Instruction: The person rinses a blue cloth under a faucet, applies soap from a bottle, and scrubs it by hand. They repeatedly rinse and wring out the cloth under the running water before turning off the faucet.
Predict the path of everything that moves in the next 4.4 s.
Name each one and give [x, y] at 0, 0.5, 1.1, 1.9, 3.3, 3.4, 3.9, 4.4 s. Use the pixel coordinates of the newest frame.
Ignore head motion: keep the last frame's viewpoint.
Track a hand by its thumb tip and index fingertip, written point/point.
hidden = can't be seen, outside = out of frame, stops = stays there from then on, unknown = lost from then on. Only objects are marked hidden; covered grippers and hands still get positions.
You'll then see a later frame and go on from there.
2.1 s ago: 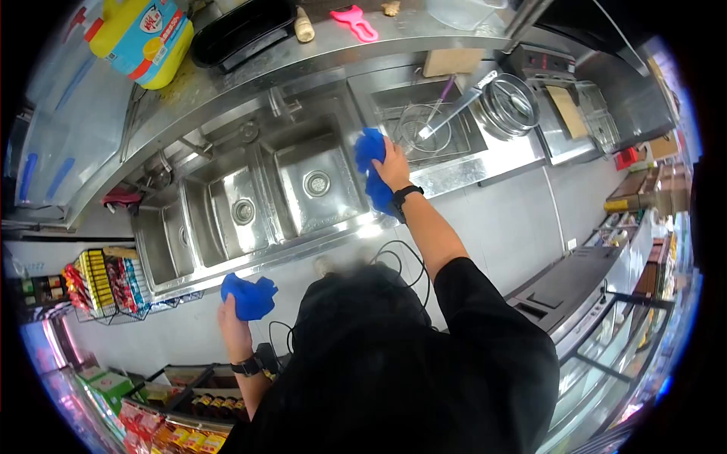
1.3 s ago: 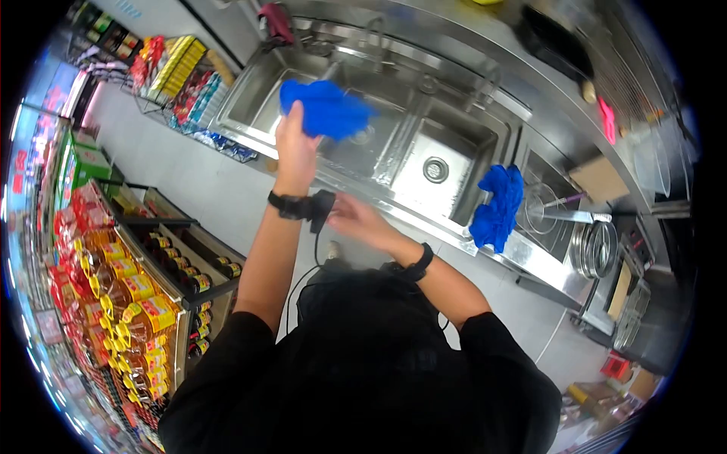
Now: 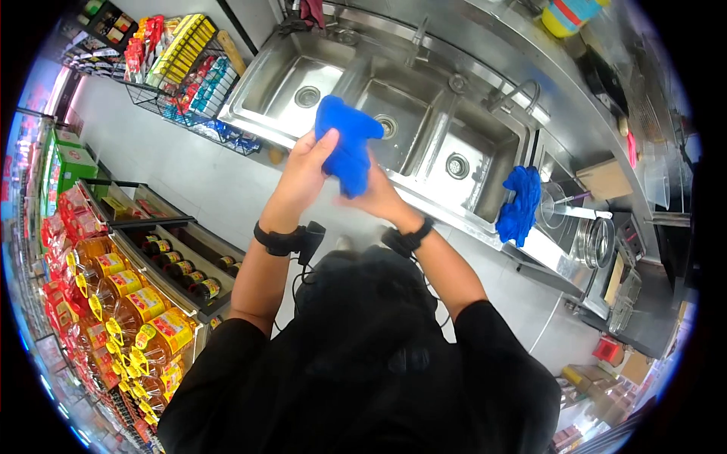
blue cloth: [348, 141] [410, 107] [358, 106] [260, 125] [361, 108] [360, 101] [370, 95] [400, 95]
left hand: [331, 129]/[342, 127] [384, 184]/[385, 178] [314, 204]/[313, 200] [322, 198]/[334, 205] [358, 98]/[367, 102] [355, 94]/[364, 97] [364, 94]/[368, 94] [395, 80]/[402, 89]
right hand: [339, 191]/[351, 142] [404, 95]/[403, 93] [351, 92]/[345, 87] [278, 104]/[267, 102] [410, 80]/[411, 79] [422, 62]/[427, 58] [425, 64]/[424, 55] [402, 97]/[409, 89]

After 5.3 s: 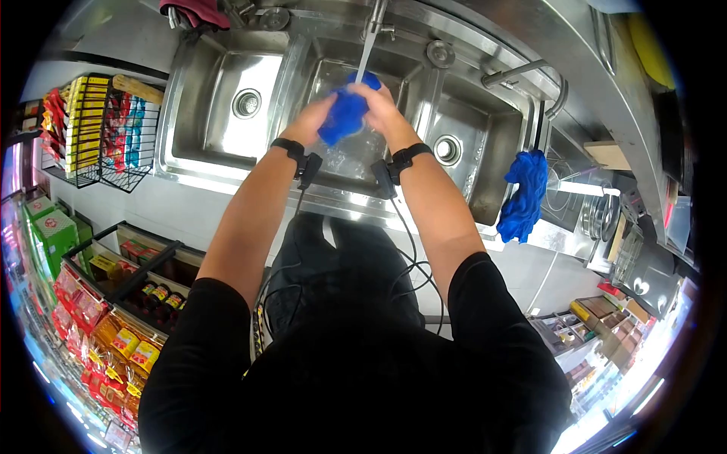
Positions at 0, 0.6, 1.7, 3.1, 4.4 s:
blue cloth: [346, 111] [345, 95] [339, 120] [371, 86] [372, 115]
left hand: [339, 96]/[344, 102] [333, 95]/[334, 90] [298, 111]/[306, 119] [361, 57]/[362, 67] [341, 65]/[345, 69]
right hand: [354, 90]/[356, 80] [362, 93]/[362, 103] [361, 109]/[364, 108] [379, 82]/[369, 83] [391, 126]/[379, 131]

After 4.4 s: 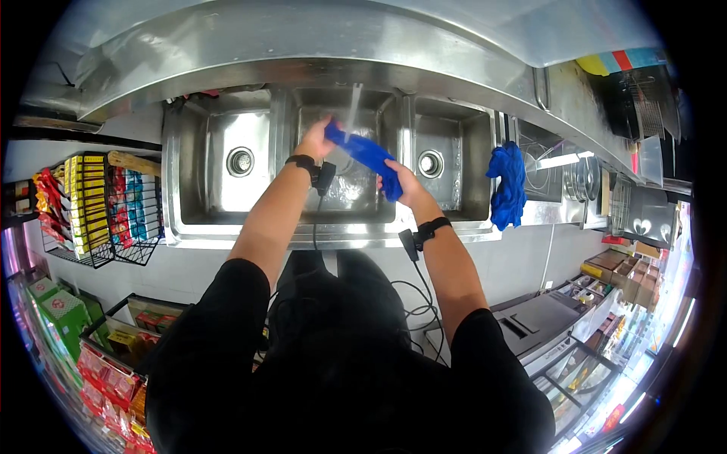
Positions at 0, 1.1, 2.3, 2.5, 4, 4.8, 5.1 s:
blue cloth: [366, 154] [349, 165] [356, 182] [358, 180] [375, 104] [400, 117] [365, 163]
left hand: [329, 115]/[333, 117] [337, 128]/[345, 136] [354, 165]/[363, 170] [357, 165]/[366, 169] [245, 231]/[250, 226] [224, 260]/[230, 254] [287, 190]/[304, 189]
right hand: [385, 161]/[376, 167] [364, 151]/[348, 153] [354, 183]/[354, 173] [357, 181]/[358, 173] [370, 109]/[375, 86] [405, 98]/[385, 104] [365, 153]/[362, 143]

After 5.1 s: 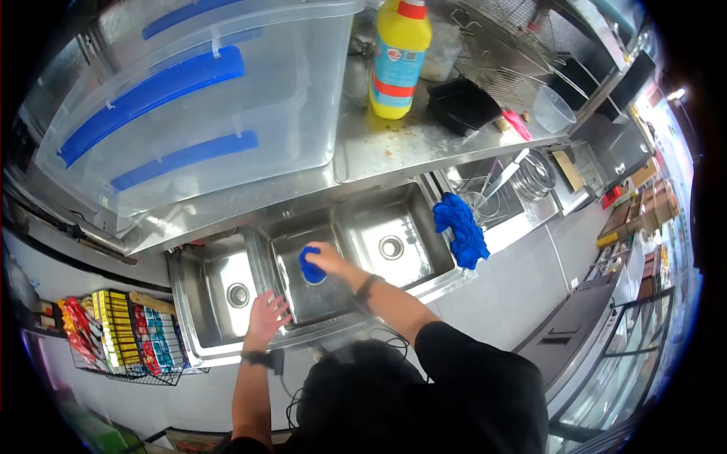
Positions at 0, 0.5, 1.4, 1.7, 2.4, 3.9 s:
blue cloth: [311, 264] [325, 273] [312, 294] [318, 303] [480, 290] [485, 57]
left hand: [260, 296]/[275, 294] [317, 258]/[324, 256] [297, 268]/[301, 270] [307, 273]/[314, 275] [559, 88]/[556, 72] outside
right hand: [307, 258]/[305, 252] [332, 270]/[332, 253] [323, 287]/[308, 280] [333, 296]/[315, 287] [510, 288]/[463, 262] [507, 48]/[477, 31]

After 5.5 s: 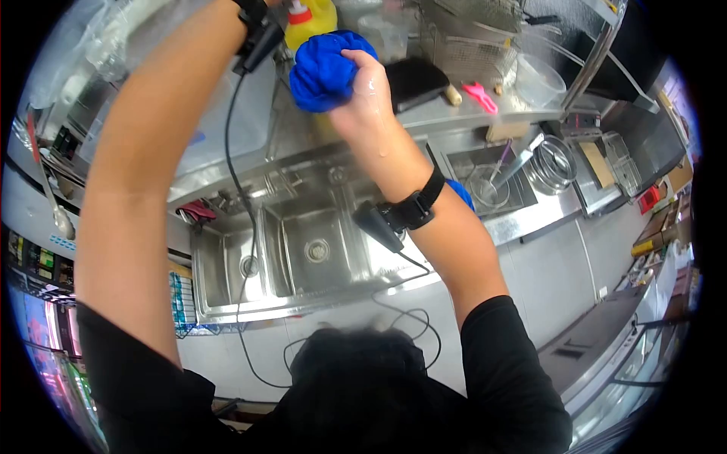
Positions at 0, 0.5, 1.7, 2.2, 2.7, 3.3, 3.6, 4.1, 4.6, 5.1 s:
blue cloth: [328, 70] [323, 224] [286, 261] [273, 262] [265, 255] [281, 249] [288, 247] [287, 241] [282, 247] [269, 244]
left hand: outside [291, 229]/[290, 207] [271, 258]/[286, 246] [260, 258]/[274, 247] [251, 253]/[262, 245] [262, 251]/[272, 256] [264, 249]/[275, 256] [258, 254]/[269, 249] [259, 247]/[270, 245] [253, 235]/[270, 228]
right hand: [341, 42]/[328, 36] [326, 215]/[319, 212] [274, 217]/[270, 211] [266, 244]/[257, 240] [268, 244]/[272, 244] [292, 228]/[293, 229] [308, 221]/[305, 221] [312, 210]/[306, 213] [307, 220]/[304, 227] [284, 229]/[284, 219]

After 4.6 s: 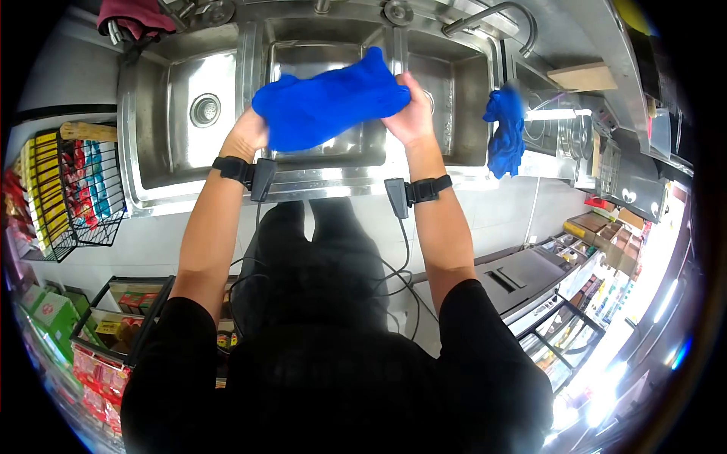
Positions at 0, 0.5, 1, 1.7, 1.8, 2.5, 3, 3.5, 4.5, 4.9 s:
blue cloth: [329, 102] [321, 97] [309, 91] [295, 103] [304, 105] [304, 116] [300, 120] [307, 114] [299, 121] [308, 117]
left hand: [270, 92]/[289, 90] [284, 68]/[327, 63] [300, 75]/[324, 76] [288, 92]/[301, 95] [297, 102]/[309, 105] [295, 100]/[309, 106] [293, 102]/[305, 108] [301, 99]/[312, 106] [292, 106]/[300, 112] [295, 109]/[304, 108]
right hand: [408, 74]/[402, 84] [376, 79]/[373, 56] [317, 104]/[318, 81] [300, 104]/[303, 100] [310, 96]/[315, 94] [307, 117]/[303, 114] [307, 115]/[302, 115] [314, 103]/[308, 102] [308, 106]/[309, 106] [312, 93]/[309, 97]

